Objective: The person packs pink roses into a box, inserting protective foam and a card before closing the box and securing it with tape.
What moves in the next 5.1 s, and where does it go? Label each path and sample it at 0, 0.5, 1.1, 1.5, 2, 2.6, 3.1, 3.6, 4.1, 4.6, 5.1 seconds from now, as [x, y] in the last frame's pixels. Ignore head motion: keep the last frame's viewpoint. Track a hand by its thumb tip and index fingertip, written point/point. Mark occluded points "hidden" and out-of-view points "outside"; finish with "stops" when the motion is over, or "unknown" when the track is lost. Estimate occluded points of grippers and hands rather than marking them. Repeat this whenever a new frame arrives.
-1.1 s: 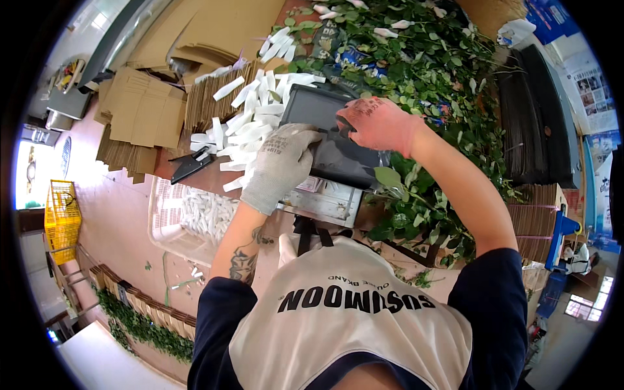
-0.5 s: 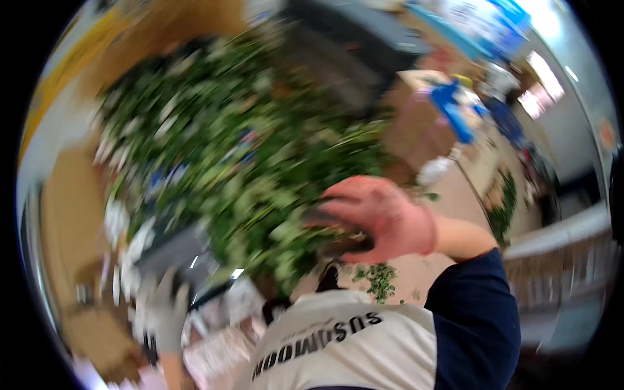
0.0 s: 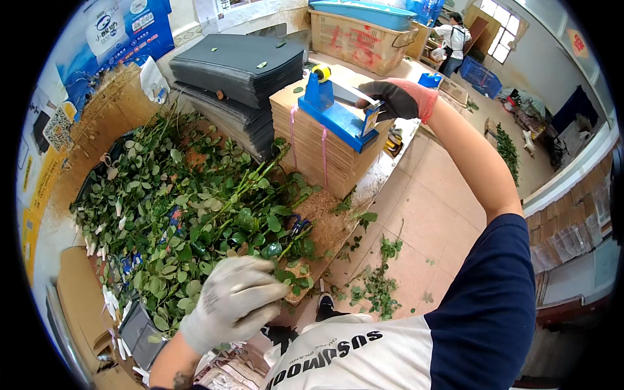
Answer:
rose bouquet in dark gray wrapper: [144, 330] [144, 330] [144, 330] [144, 330] [144, 330] [159, 330] [155, 332] [154, 331] [147, 332] [150, 326] [145, 323]
strip of clear tape: [351, 94] [411, 141] [444, 155] [412, 207] [159, 330] [156, 327] [149, 338] [152, 344] [154, 346] [159, 346] [165, 343]
left hand: [271, 304]/[279, 289] [384, 187]/[387, 181] [382, 112]/[393, 123] [375, 147]/[383, 159] [125, 294]/[131, 291] [156, 292]/[162, 290] [122, 301]/[121, 291] [134, 348]/[140, 340] [153, 351]/[141, 341] [179, 339]/[169, 330] [179, 337]/[169, 329]
right hand: [364, 86]/[359, 101] [434, 109]/[427, 119] [475, 197]/[472, 197] [471, 246]/[466, 237] [227, 360]/[210, 346] [187, 360]/[184, 354] [193, 360]/[189, 352] [188, 362]/[182, 351] [188, 360]/[186, 353] [183, 362]/[180, 354] [181, 352]/[183, 345]

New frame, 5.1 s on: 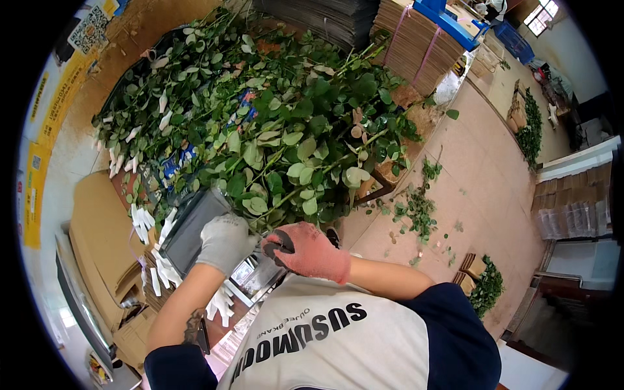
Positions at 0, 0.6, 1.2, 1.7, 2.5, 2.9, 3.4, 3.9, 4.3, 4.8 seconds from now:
rose bouquet in dark gray wrapper: [205, 226] [207, 230] [207, 232] [211, 234] [211, 230] [203, 237] [207, 262] [202, 258] [177, 275] [176, 280]
strip of clear tape: [253, 239] [256, 246] [255, 248] [260, 254] [257, 235] hidden hidden hidden hidden hidden
left hand: [257, 236]/[238, 230] [247, 240]/[237, 239] [244, 243]/[235, 242] [243, 240]/[233, 240] [242, 239]/[232, 239] [221, 262]/[213, 249] [237, 308]/[220, 292] [193, 315]/[185, 297] [169, 281]/[154, 262] [153, 296]/[144, 287]
right hand: [273, 252]/[272, 241] [274, 264]/[269, 251] [276, 257]/[268, 246] [290, 271]/[286, 257] [274, 234]/[280, 221] [287, 254]/[294, 242] [183, 269]/[185, 268] [182, 271]/[183, 266] [159, 286]/[157, 282] [161, 290]/[157, 287]

